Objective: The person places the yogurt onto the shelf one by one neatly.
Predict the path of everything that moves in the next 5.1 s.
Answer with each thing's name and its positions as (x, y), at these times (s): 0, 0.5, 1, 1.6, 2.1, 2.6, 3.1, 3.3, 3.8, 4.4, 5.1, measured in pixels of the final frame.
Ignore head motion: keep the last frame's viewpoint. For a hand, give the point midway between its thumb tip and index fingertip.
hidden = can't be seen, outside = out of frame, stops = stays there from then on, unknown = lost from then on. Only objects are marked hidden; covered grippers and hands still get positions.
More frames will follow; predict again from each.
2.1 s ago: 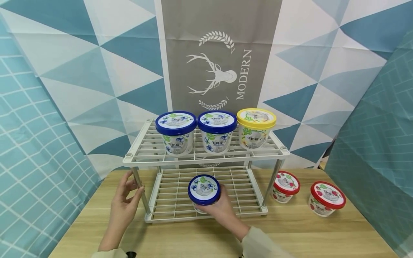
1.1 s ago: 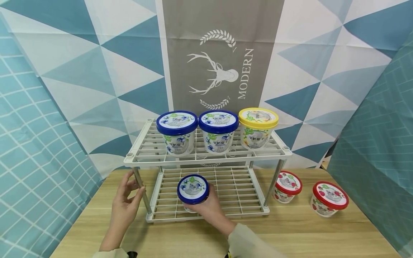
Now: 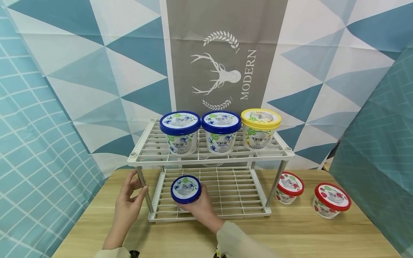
right hand: (182, 194) (181, 195) (181, 194) (184, 195) (192, 198) (207, 197) (218, 198) (223, 198) (237, 199) (252, 200) (283, 200)

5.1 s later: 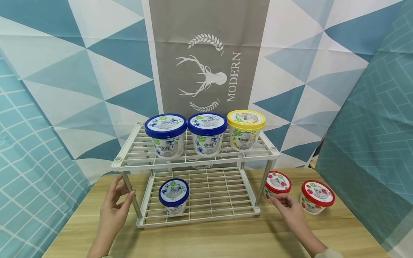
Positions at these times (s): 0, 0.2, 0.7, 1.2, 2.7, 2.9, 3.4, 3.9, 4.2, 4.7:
right hand: (271, 198) (284, 200) (314, 206) (333, 209) unknown

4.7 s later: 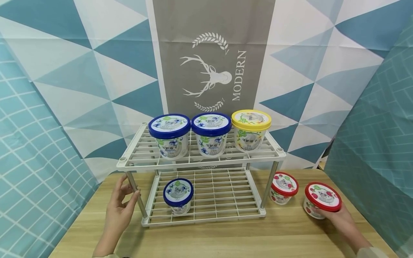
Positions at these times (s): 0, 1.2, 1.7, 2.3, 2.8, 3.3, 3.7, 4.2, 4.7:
red-lidded yogurt cup: (321, 200) (317, 200) (312, 201) hidden hidden (293, 205) (289, 208) (284, 210) (279, 210)
right hand: (322, 201) (318, 201) (312, 204) unknown

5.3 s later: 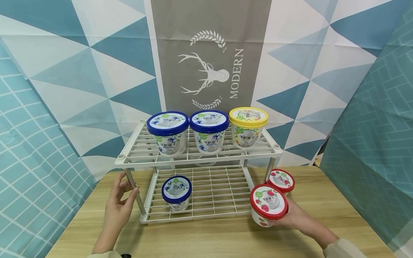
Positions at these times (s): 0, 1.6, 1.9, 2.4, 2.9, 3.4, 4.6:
red-lidded yogurt cup: (268, 205) (250, 200) (248, 199) (242, 198) (237, 197) (233, 196) (224, 195)
right hand: (267, 206) (247, 200) (246, 201) (239, 201) (234, 200) (230, 199) (221, 198)

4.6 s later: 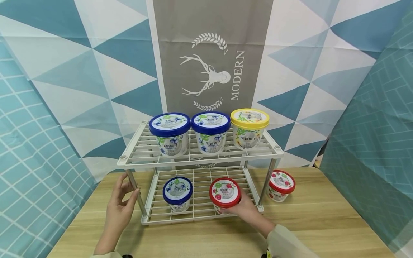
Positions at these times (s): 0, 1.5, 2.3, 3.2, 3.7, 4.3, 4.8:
red-lidded yogurt cup: (225, 196) (215, 194) (214, 194) (211, 194) (209, 194) stops
right hand: (222, 199) (211, 197) (211, 197) (209, 197) (206, 197) stops

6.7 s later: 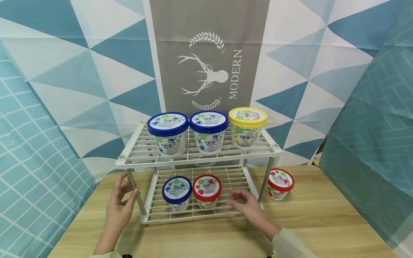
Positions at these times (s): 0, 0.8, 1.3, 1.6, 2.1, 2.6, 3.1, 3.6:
right hand: (226, 199) (244, 204) (260, 202) (272, 200) (282, 199) (288, 197) (287, 195) (285, 191)

